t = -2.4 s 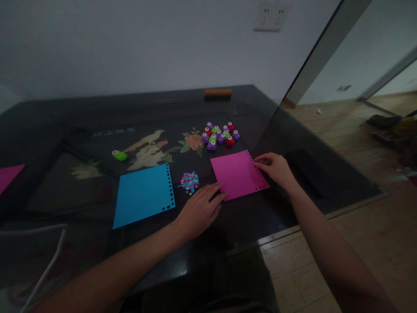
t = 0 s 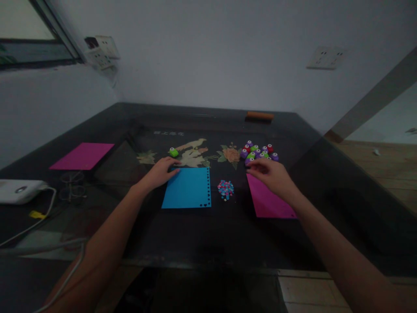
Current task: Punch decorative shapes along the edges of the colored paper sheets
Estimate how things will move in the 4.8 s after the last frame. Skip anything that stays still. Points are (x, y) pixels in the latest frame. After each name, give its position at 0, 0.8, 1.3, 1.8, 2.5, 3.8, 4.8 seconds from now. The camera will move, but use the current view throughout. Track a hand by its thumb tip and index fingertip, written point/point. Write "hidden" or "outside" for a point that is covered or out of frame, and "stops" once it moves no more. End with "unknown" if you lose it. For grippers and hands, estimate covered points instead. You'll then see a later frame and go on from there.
blue paper sheet: (188, 187) (189, 187) (189, 185) (189, 180) (224, 163) (243, 160) (255, 152)
green craft punch: (174, 152) (174, 152) (174, 152) (174, 152) (174, 152) (173, 151) (210, 162)
left hand: (180, 169)/(181, 165) (183, 183)/(181, 167) (183, 183)/(179, 166) (181, 171)/(177, 158) (204, 163)/(200, 165) (180, 153)/(173, 149) (208, 158)/(208, 155)
right hand: (249, 171)/(247, 167) (206, 179)/(207, 169) (201, 180)/(204, 178) (201, 181)/(207, 180) (235, 176)/(234, 176) (247, 176)/(247, 175) (254, 171)/(253, 169)

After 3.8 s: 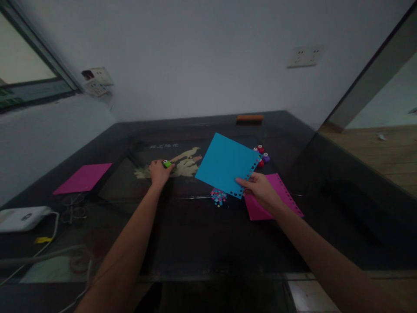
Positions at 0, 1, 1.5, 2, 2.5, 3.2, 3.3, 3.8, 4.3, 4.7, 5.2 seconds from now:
blue paper sheet: (227, 165) (236, 157) (237, 155) (233, 154) (231, 156) (223, 160) (223, 161) (222, 161) stops
green craft punch: (167, 163) (199, 170) (217, 189) (221, 193) stops
left hand: (174, 164)/(167, 161) (196, 167)/(198, 164) (222, 192)/(221, 186) (226, 199)/(223, 191) (225, 199)/(223, 190) (224, 195)/(221, 192) (223, 195)/(221, 192) (224, 196)/(221, 192) (223, 196)/(221, 192) stops
right hand: (235, 179)/(236, 178) (240, 174)/(241, 172) (239, 176)/(242, 177) (236, 178)/(241, 181) (235, 180)/(237, 180) (228, 184)/(232, 190) (228, 185)/(232, 191) (228, 185)/(234, 194) (228, 185)/(235, 194) (227, 186)/(232, 193) (227, 186)/(230, 191)

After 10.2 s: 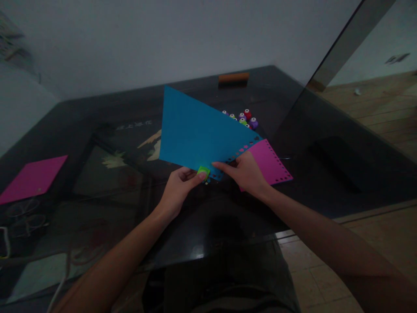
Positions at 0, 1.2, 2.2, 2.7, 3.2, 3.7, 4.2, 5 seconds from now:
blue paper sheet: (201, 135) (201, 135) (200, 136) (202, 135) (205, 134) (206, 133) (210, 130) (214, 124)
green craft punch: (203, 172) (204, 172) (203, 173) (204, 171) (205, 170) (203, 173) (200, 175) (195, 175)
left hand: (207, 174)/(205, 172) (208, 174)/(206, 171) (208, 175)/(206, 171) (208, 173)/(208, 168) (209, 173)/(207, 166) (209, 179)/(204, 169) (201, 182)/(203, 167) (189, 182)/(206, 167)
right hand: (212, 162)/(216, 166) (212, 163)/(213, 160) (212, 163)/(214, 161) (212, 162)/(215, 164) (213, 161)/(215, 162) (214, 160)/(219, 163) (216, 158)/(217, 158) (218, 154)/(222, 157)

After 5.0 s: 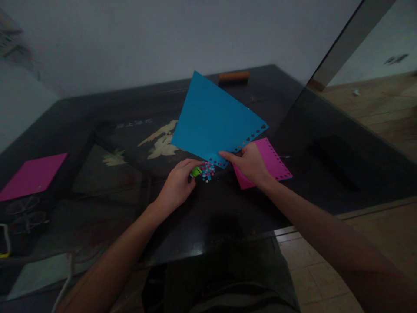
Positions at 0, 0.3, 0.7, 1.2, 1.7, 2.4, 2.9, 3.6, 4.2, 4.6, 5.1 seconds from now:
blue paper sheet: (215, 122) (216, 120) (220, 122) (273, 96) (267, 135) (280, 131) (264, 145) (259, 159) stops
green craft punch: (195, 172) (194, 169) (195, 161) (190, 158) (207, 130) (219, 130) stops
left hand: (190, 179)/(206, 165) (193, 175)/(203, 162) (198, 166)/(198, 155) (198, 162)/(197, 150) (212, 135)/(211, 129) (224, 130)/(222, 124) (236, 152)/(236, 155) (229, 167)/(229, 168) (236, 180)/(238, 165) (237, 183)/(239, 168) (237, 183)/(239, 168)
right hand: (219, 152)/(222, 154) (221, 149)/(225, 157) (228, 144)/(228, 144) (282, 121)/(279, 119) (282, 141)/(278, 138) (292, 140)/(290, 136) (279, 151)/(277, 144) (275, 152)/(275, 146) stops

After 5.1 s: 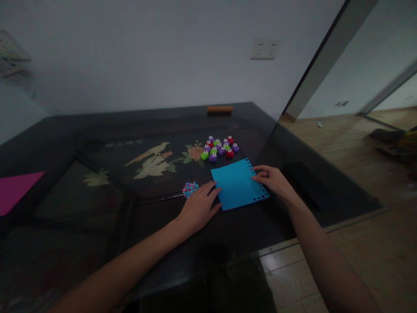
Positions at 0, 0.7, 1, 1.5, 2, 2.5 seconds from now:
right hand: (251, 177)/(251, 171) (255, 173)/(256, 168) (256, 176)/(254, 171) (254, 179)/(254, 173) (256, 178)/(256, 177) (256, 178)/(256, 178)

